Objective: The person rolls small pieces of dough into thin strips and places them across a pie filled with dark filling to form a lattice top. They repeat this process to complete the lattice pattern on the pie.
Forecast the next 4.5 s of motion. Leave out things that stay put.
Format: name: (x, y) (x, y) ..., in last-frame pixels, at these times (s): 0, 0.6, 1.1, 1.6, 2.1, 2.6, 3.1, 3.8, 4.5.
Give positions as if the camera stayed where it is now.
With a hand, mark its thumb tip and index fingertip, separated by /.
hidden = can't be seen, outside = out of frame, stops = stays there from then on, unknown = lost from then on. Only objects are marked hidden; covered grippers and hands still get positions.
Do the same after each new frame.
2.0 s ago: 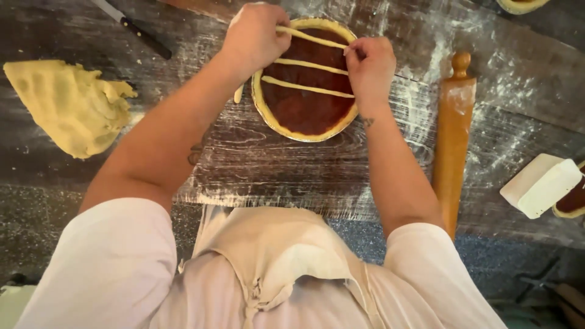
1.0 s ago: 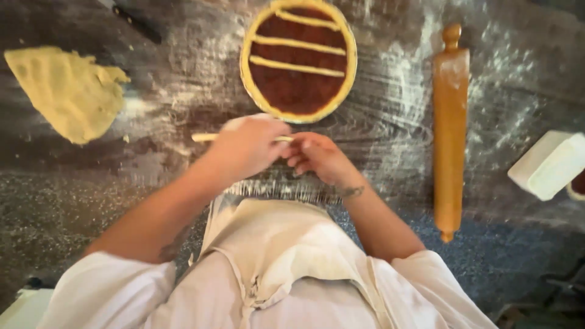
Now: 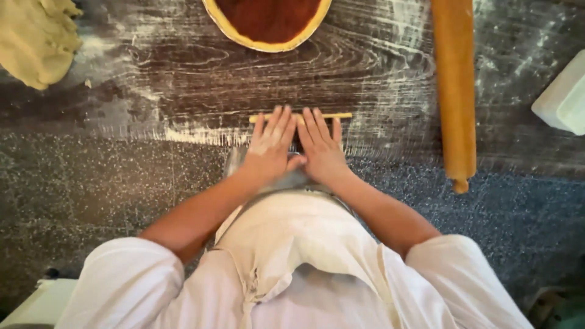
thin dough strip: (300, 117) (290, 100) (288, 97) (297, 99) (296, 95) (289, 88) (282, 114) (257, 19) (251, 15)
left hand: (307, 162)/(295, 118) (286, 127)/(276, 86) (292, 124)/(274, 84) (280, 117)/(264, 79) (266, 107)/(239, 68) (303, 127)/(286, 85) (313, 121)/(323, 89) (204, 3)/(209, 5) (199, 5)/(203, 5)
right hand: (295, 157)/(300, 119) (287, 124)/(303, 84) (272, 122)/(280, 83) (310, 112)/(333, 74) (325, 102)/(360, 65) (288, 125)/(293, 83) (340, 109)/(341, 103) (297, 14)/(298, 16) (220, 1)/(223, 4)

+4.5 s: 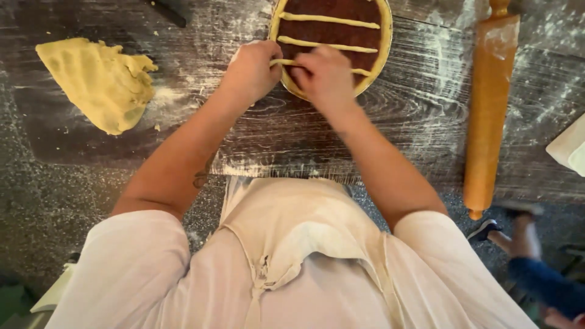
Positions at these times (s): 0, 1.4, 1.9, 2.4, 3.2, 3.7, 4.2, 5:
pie with dark filling: (331, 42) (331, 42) (331, 42) (331, 42) (331, 42) (331, 42) (333, 49) (334, 72)
short dough strip: hidden (353, 153) (345, 150) (358, 132) (303, 84) (323, 87) (308, 9) (308, 9)
left hand: (275, 66)/(277, 63) (364, 183)/(360, 148) (348, 193)/(343, 162) (349, 151)/(353, 143) (293, 86)/(293, 90) (290, 105)/(299, 85) (296, 64)/(292, 55) (283, 109)/(282, 100)
right hand: (299, 67)/(301, 69) (347, 172)/(370, 144) (366, 176)/(381, 155) (387, 143)/(385, 140) (309, 84)/(309, 90) (339, 106)/(350, 92) unknown

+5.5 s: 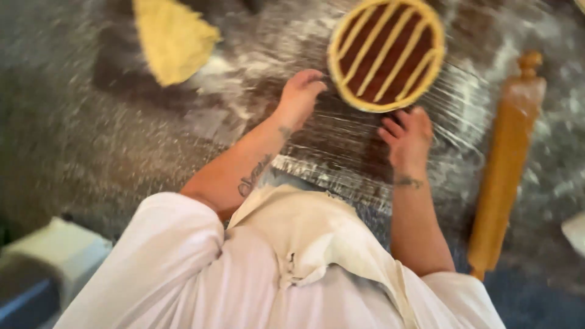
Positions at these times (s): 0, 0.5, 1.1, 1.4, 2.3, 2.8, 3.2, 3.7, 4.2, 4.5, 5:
long dough rope: hidden hidden (208, 36) (239, 52) (305, 139) (313, 155) (260, 111) (247, 92) (262, 83) (270, 90) (284, 8)
left hand: (322, 86)/(322, 78) (195, 54)/(185, 13) (191, 58)/(184, 8) (213, 70)/(199, 7) (285, 104)/(328, 100) (331, 167)/(329, 119) (249, 76)/(298, 78) (244, 54)/(270, 64) (294, 102)/(288, 63) (297, 94)/(296, 64) (318, 20)/outside
right hand: (414, 114)/(414, 109) (282, 109)/(284, 97) (210, 45)/(205, 32) (251, 54)/(241, 45) (271, 159)/(292, 127) (314, 129)/(295, 109) (243, 119)/(279, 48) (231, 111)/(260, 49) (387, 132)/(379, 136) stops

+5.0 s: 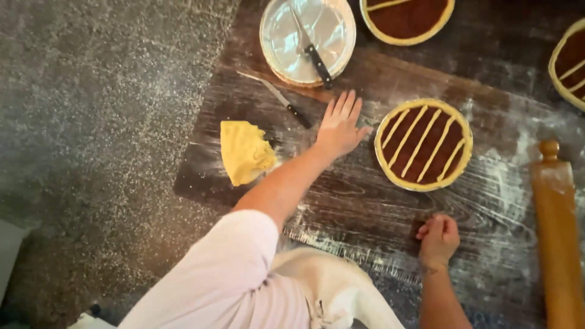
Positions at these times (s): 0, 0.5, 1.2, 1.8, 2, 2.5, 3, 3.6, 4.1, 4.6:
long dough rope: (339, 128) (335, 179) (347, 241) (356, 208) (345, 219) (343, 232) (347, 228) (351, 225) (360, 216) (365, 212)
left hand: (368, 135)/(358, 107) (357, 186)/(358, 176) (367, 267)/(365, 236) (359, 220)/(365, 193) (333, 241)/(348, 210) (342, 252)/(349, 217) (341, 261)/(343, 218) (349, 268)/(354, 228) (358, 238)/(361, 206) (358, 204)/(352, 170)
right hand: (441, 218)/(432, 221) (438, 216)/(434, 216) (425, 228)/(421, 229) (343, 217)/(361, 197) (334, 237)/(354, 210) (338, 238)/(353, 213) (339, 256)/(362, 225) (328, 246)/(338, 217) (351, 235)/(363, 210) (380, 217)/(410, 200)

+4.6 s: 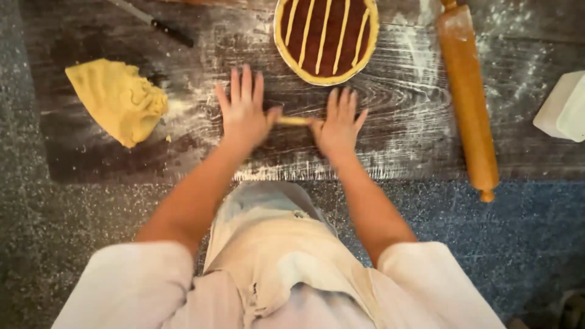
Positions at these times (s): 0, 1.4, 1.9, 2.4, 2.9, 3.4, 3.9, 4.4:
long dough rope: (292, 121) (291, 124) (290, 138) (292, 130) (290, 143) (289, 150) (293, 139) (291, 125)
left hand: (281, 114)/(261, 76) (268, 125)/(254, 91) (247, 135)/(226, 102) (256, 146)/(237, 107) (312, 169)/(303, 136) (295, 167)/(282, 137) (288, 163)/(269, 131) (274, 126)/(252, 92)
right hand: (310, 122)/(334, 92) (325, 137)/(347, 110) (345, 143)/(371, 118) (344, 144)/(368, 117) (316, 167)/(324, 133) (327, 180)/(343, 147) (350, 175)/(369, 144) (376, 148)/(390, 125)

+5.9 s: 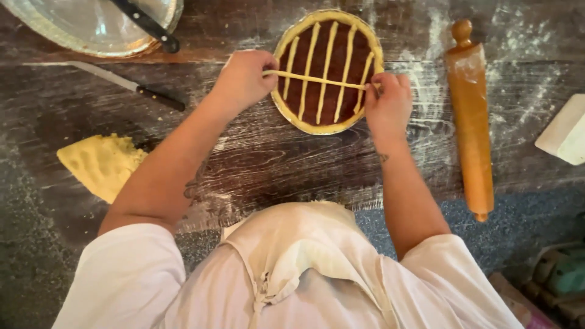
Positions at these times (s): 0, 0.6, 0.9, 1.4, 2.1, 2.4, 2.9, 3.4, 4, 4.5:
long dough rope: (271, 73) (248, 125) (268, 168) (310, 180) (300, 185) (312, 180) (316, 180) (303, 180) (289, 53) (286, 50)
left hand: (273, 76)/(277, 75) (293, 128)/(299, 111) (327, 178)/(336, 146) (344, 213)/(334, 178) (352, 206)/(345, 174) (345, 191)/(339, 163) (325, 201)/(314, 170) (324, 175)/(322, 170) (291, 60)/(294, 57) (287, 54)/(292, 51)
right hand: (365, 87)/(369, 82) (299, 107)/(296, 101) (348, 166)/(348, 161) (332, 203)/(342, 174) (341, 195)/(351, 167) (344, 189)/(366, 154) (361, 197)/(378, 167) (392, 179)/(394, 176) (368, 76)/(365, 77) (367, 65)/(367, 64)

